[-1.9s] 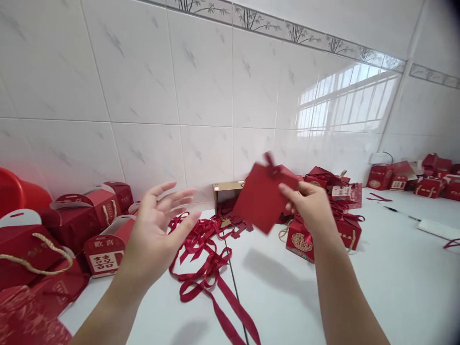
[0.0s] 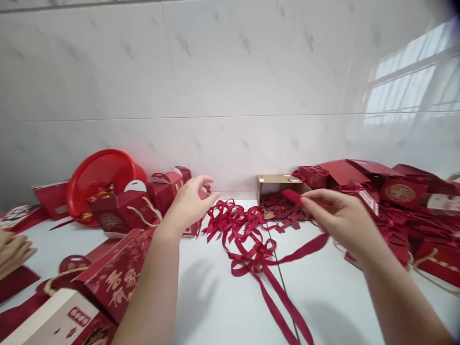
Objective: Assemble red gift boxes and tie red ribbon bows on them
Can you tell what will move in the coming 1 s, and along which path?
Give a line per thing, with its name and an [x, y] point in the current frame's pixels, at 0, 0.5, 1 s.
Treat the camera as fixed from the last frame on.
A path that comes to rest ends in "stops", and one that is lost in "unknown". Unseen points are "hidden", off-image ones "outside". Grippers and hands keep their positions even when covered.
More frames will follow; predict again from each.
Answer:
red ribbon strip: [310, 245] [314, 288] [314, 288]
red floral gift box with gold calligraphy: [119, 275] [119, 275] [141, 276]

